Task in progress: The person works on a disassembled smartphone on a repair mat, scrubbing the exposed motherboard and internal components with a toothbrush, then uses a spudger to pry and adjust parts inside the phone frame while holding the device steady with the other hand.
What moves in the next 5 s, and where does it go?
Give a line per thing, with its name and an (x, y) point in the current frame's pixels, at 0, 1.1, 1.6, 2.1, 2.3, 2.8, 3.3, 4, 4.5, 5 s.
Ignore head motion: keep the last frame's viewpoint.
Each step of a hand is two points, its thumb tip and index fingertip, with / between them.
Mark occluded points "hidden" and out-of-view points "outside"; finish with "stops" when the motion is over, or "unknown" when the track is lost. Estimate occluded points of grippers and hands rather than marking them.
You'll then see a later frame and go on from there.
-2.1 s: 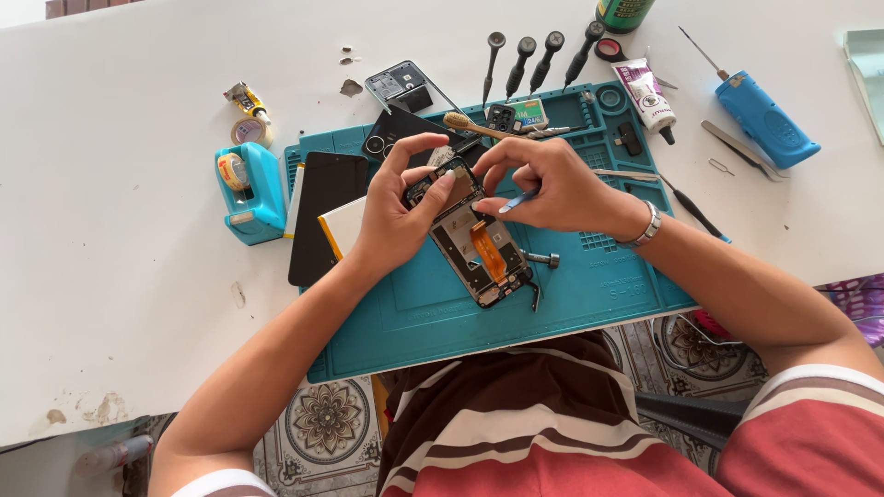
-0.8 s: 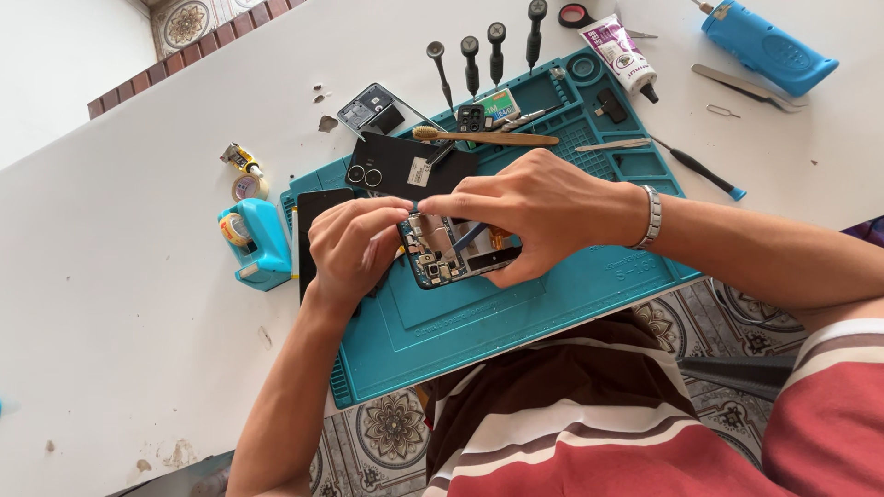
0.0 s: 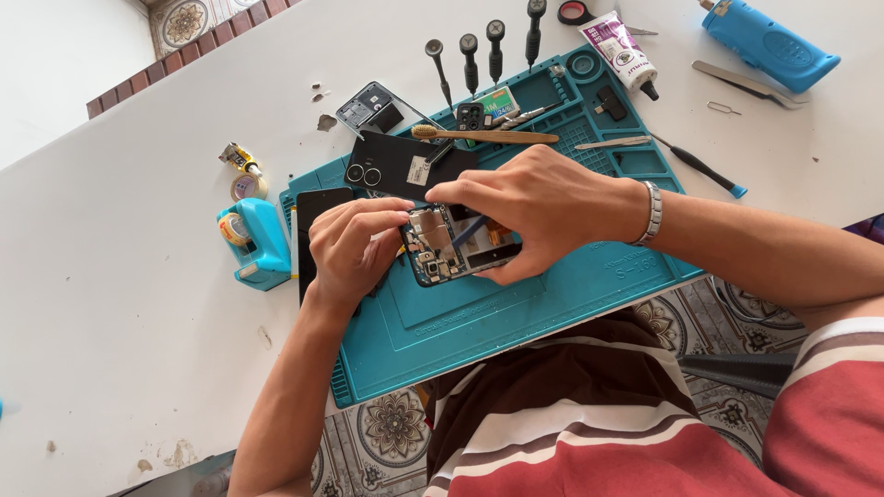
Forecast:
left hand: (413, 217)/(402, 213) (421, 214)/(410, 195) (414, 211)/(416, 199) (419, 212)/(410, 195) stops

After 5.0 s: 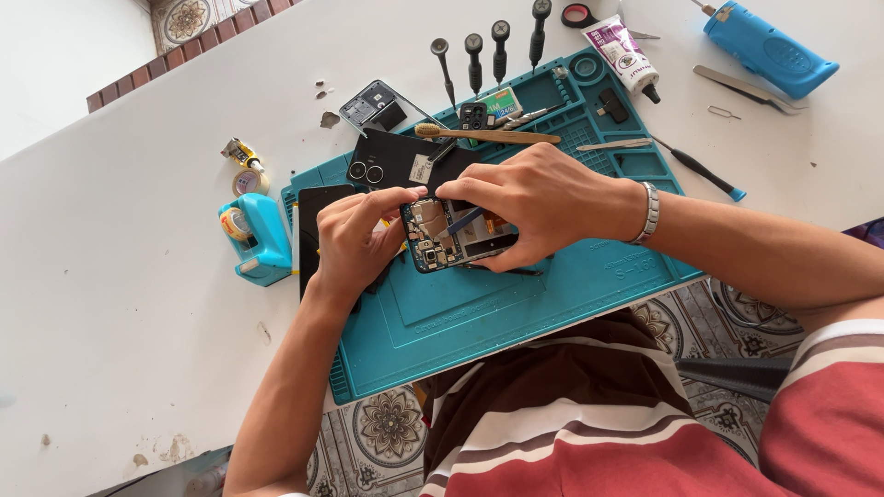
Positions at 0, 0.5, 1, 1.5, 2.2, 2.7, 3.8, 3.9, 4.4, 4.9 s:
right hand: (486, 264)/(444, 191) (488, 263)/(437, 194) (488, 264)/(437, 194) (487, 264)/(436, 193) (483, 268)/(428, 202) (483, 270)/(431, 196) (489, 263)/(446, 194) stops

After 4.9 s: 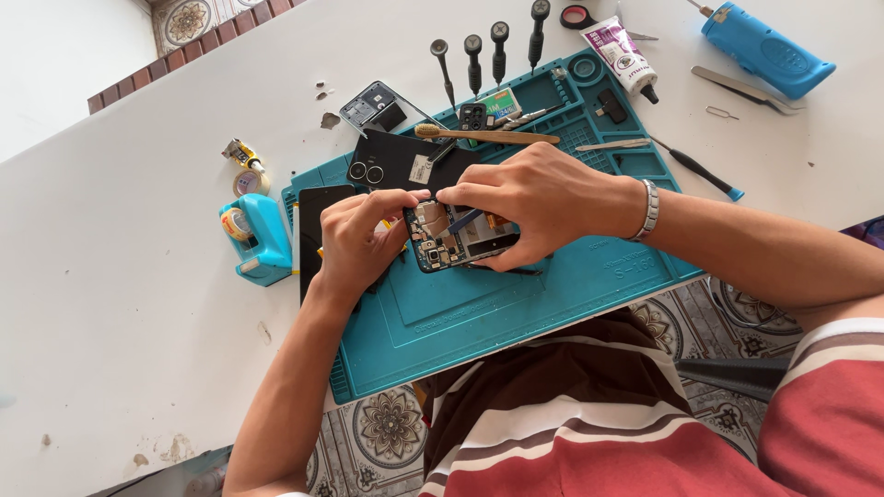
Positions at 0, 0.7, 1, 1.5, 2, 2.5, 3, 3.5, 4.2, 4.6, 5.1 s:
left hand: (413, 208)/(411, 196) (418, 208)/(411, 195) (414, 209)/(412, 199) (420, 212)/(414, 204) (421, 211)/(414, 198) (421, 213)/(416, 207) (424, 213)/(412, 205) (426, 212)/(416, 196) (426, 216)/(418, 209) stops
right hand: (488, 264)/(446, 198) (490, 263)/(446, 198) (490, 263)/(446, 198) (486, 266)/(428, 196) (486, 268)/(422, 205) (485, 268)/(426, 204) (489, 268)/(423, 205) (490, 265)/(426, 205) stops

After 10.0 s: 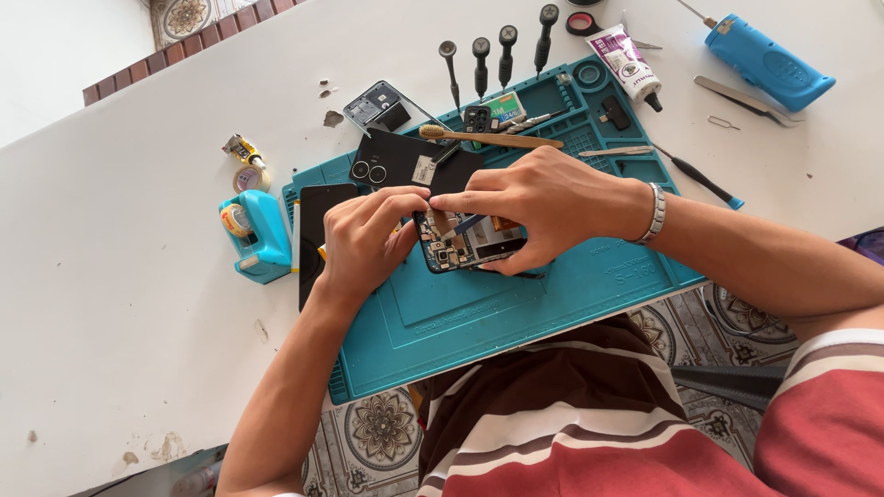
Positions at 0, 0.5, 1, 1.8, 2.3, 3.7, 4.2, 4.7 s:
left hand: (431, 214)/(418, 205) (429, 214)/(419, 204) (428, 212)/(417, 203) (428, 216)/(419, 208) (427, 217)/(416, 208) (433, 214)/(421, 202) (433, 215)/(422, 207) (437, 217)/(422, 175)

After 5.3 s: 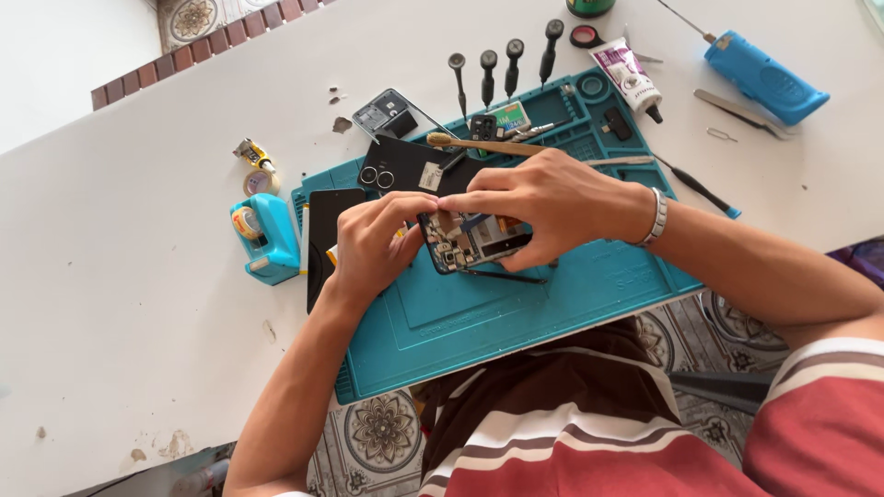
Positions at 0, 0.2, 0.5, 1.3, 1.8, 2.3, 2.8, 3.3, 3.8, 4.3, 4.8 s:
opened smartphone frame with exposed motherboard: (492, 231) (491, 229) (493, 225) (494, 203) (490, 213) (490, 225) (491, 211) (492, 216) (494, 226) stops
blue plastic spudger: (481, 220) (481, 218) (480, 215) (473, 192) (483, 198) (486, 202) (471, 200) (469, 204) (472, 217) stops
left hand: (436, 218)/(430, 204) (433, 216)/(429, 202) (440, 220)/(432, 200) (426, 197)/(447, 187) (430, 192)/(450, 193) (434, 197)/(453, 194) (440, 206)/(451, 188) (452, 290)/(431, 179) (434, 224)/(428, 204) (438, 222)/(426, 204) (443, 230)/(438, 196)
right hand: (500, 262)/(442, 205) (500, 260)/(442, 205) (496, 258)/(446, 202) (491, 233)/(455, 164) (471, 242)/(456, 167) (474, 251)/(459, 171) (480, 259)/(451, 170) (492, 254)/(442, 184) (492, 261)/(442, 200) (490, 261)/(445, 198) (493, 262)/(446, 192)

